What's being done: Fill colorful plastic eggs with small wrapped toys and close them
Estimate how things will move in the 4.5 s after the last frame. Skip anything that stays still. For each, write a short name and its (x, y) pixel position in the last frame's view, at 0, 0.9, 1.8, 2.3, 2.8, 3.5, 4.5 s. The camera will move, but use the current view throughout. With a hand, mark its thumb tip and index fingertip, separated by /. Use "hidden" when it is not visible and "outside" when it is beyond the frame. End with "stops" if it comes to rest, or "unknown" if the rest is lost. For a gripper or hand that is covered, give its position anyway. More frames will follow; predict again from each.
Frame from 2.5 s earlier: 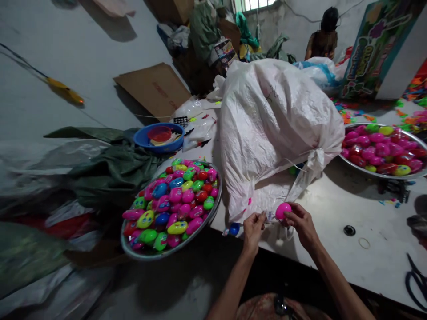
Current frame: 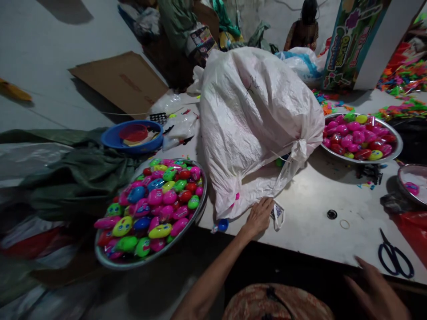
bunch of printed plastic wrappers: hidden (269, 220) (245, 210) (241, 210) (250, 210) (259, 213) (271, 216)
green plastic egg: hidden hidden hidden hidden (269, 206) (280, 212) (284, 212)
left hand: (265, 217)/(275, 203) (267, 227)/(272, 210) (247, 202)/(247, 201) (247, 207)/(244, 205) (261, 205)/(258, 203) (267, 207)/(264, 214) (281, 210)/(279, 205)

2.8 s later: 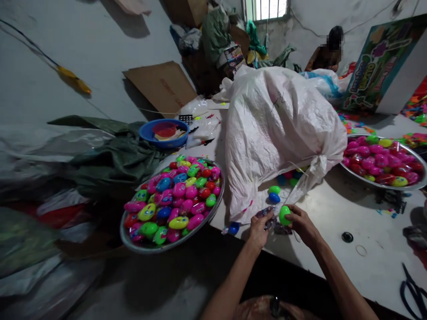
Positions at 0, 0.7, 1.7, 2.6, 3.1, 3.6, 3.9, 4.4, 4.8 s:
bunch of printed plastic wrappers: (266, 216) (274, 221) (286, 226) (294, 226) (275, 218) (259, 216) (269, 214) (276, 220) (277, 220)
green plastic egg: (285, 215) (296, 223) (300, 223) (315, 229) hidden hidden hidden hidden hidden
green plastic egg: (274, 189) (274, 189) (274, 189) (274, 189) (274, 189) (281, 182) (288, 215) (297, 214) (298, 221)
left hand: (277, 213)/(273, 210) (283, 216)/(278, 223) (298, 221)/(294, 216) (323, 238)/(316, 236) (282, 214)/(282, 214) (269, 211)/(263, 212) (284, 219)/(276, 211) (286, 215)/(282, 221) (288, 215)/(285, 220)
right hand: (286, 215)/(282, 210) (297, 223)/(295, 219) (302, 233)/(304, 226) (318, 243)/(321, 225) unknown

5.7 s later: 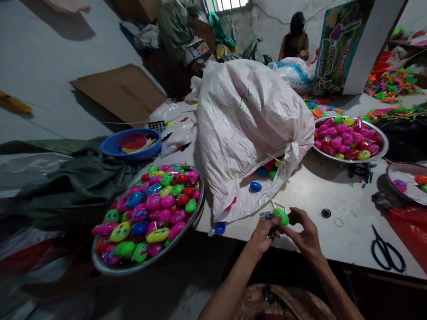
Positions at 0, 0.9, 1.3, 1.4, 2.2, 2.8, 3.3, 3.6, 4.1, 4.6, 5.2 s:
bunch of printed plastic wrappers: (268, 220) (277, 231) (245, 213) (244, 216) (253, 216) (252, 218) (256, 215) (261, 215) (269, 221) (260, 216) (241, 216)
green plastic egg: (281, 216) (293, 229) hidden hidden hidden hidden hidden hidden hidden hidden hidden
dark blue plastic egg: (256, 186) (256, 186) (256, 186) (256, 186) (272, 205) (277, 206) (273, 213) (273, 213) (281, 216) hidden hidden
left hand: (281, 218)/(280, 218) (288, 230)/(290, 228) (252, 209)/(253, 209) (250, 209)/(249, 210) (262, 209)/(260, 209) (257, 207)/(257, 215) (264, 209)/(264, 208) (270, 210)/(269, 207) (282, 217)/(282, 218) (263, 209)/(264, 207) (248, 206)/(247, 210)
right hand: (284, 225)/(287, 213) (297, 240)/(295, 213) (314, 232)/(311, 219) (274, 202)/(273, 195) (267, 209)/(270, 202) (279, 207)/(281, 201) (276, 216)/(280, 212) (277, 220)/(281, 213) (282, 223)/(284, 212) unknown

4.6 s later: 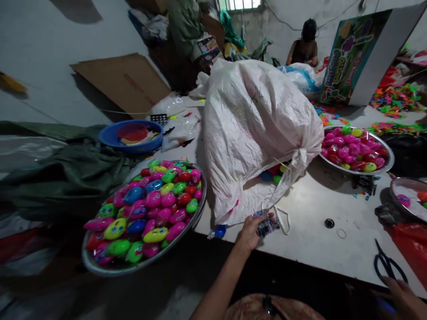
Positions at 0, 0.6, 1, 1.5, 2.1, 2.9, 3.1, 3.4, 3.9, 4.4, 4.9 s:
bunch of printed plastic wrappers: (264, 222) (245, 221) (260, 223) (258, 222) (254, 221) (265, 220) (268, 224) (271, 227) (278, 234) (274, 232) (249, 217)
light blue plastic egg: hidden (263, 183) (269, 213) (274, 216) (280, 219) (280, 218) (280, 218) (282, 216) (290, 224) (342, 269) hidden
left hand: (268, 215)/(269, 212) (252, 211)/(250, 214) (263, 210)/(263, 213) (267, 219)/(265, 216) (262, 211)/(260, 221) (273, 215)/(272, 209) (278, 217)/(277, 215) (282, 220)/(280, 219) (286, 223)/(286, 225) (279, 220)/(282, 220) (260, 213)/(256, 215)

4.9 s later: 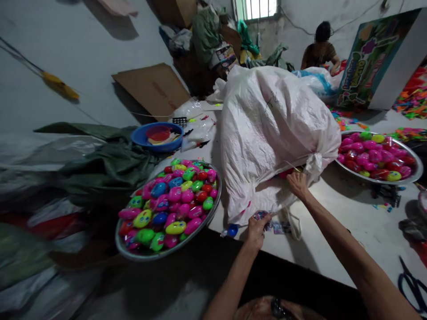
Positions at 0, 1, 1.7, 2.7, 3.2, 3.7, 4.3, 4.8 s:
bunch of printed plastic wrappers: (262, 218) (271, 218) (267, 218) (282, 224) (294, 244) (268, 214) (257, 216) (264, 217)
green plastic egg: (291, 191) (290, 211) (293, 222) (293, 220) (309, 237) hidden hidden hidden
yellow plastic egg: hidden (297, 171) (297, 171) (297, 171) (297, 171) (297, 171) (289, 179) (283, 216)
left hand: (273, 214)/(269, 216) (281, 216)/(278, 217) (274, 210)/(272, 219) (293, 221)/(291, 220) (307, 241)/(306, 241) (276, 209)/(276, 209) (265, 209)/(261, 212) (274, 210)/(272, 212)
right hand: (289, 181)/(286, 179) (293, 215)/(295, 213) (299, 226)/(298, 221) (296, 231)/(300, 226) (306, 243)/(308, 222) unknown

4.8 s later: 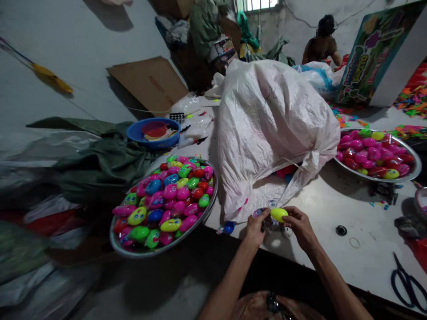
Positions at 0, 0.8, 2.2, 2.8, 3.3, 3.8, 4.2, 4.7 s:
bunch of printed plastic wrappers: (260, 215) (263, 216) (285, 242) (276, 230) (225, 215) (245, 221) (246, 220) (257, 220)
yellow plastic egg: (279, 214) (287, 216) (300, 237) (345, 284) hidden hidden hidden hidden
pink plastic egg: hidden hidden hidden hidden (240, 200) (253, 194) (267, 204) (277, 211)
left hand: (270, 208)/(268, 210) (271, 208)/(270, 216) (299, 240)/(298, 236) (284, 228)/(286, 224) (234, 207)/(228, 196) (251, 215)/(251, 213) (255, 213)/(252, 213) (268, 216)/(265, 219)
right hand: (283, 217)/(282, 211) (292, 219)/(291, 213) (295, 249)/(297, 222) (326, 274)/(329, 250) (259, 220)/(257, 210) (255, 202)/(254, 193) (266, 202)/(266, 200) (280, 208)/(279, 206)

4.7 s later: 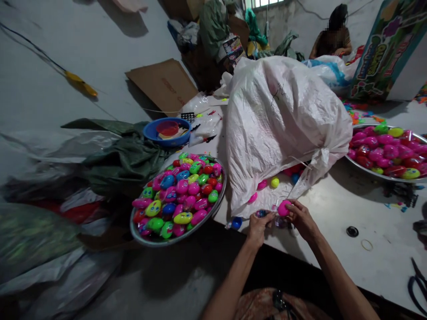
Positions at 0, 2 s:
bunch of printed plastic wrappers: (264, 216) (274, 217)
left hand: (275, 212)/(272, 216) (280, 212)/(280, 211)

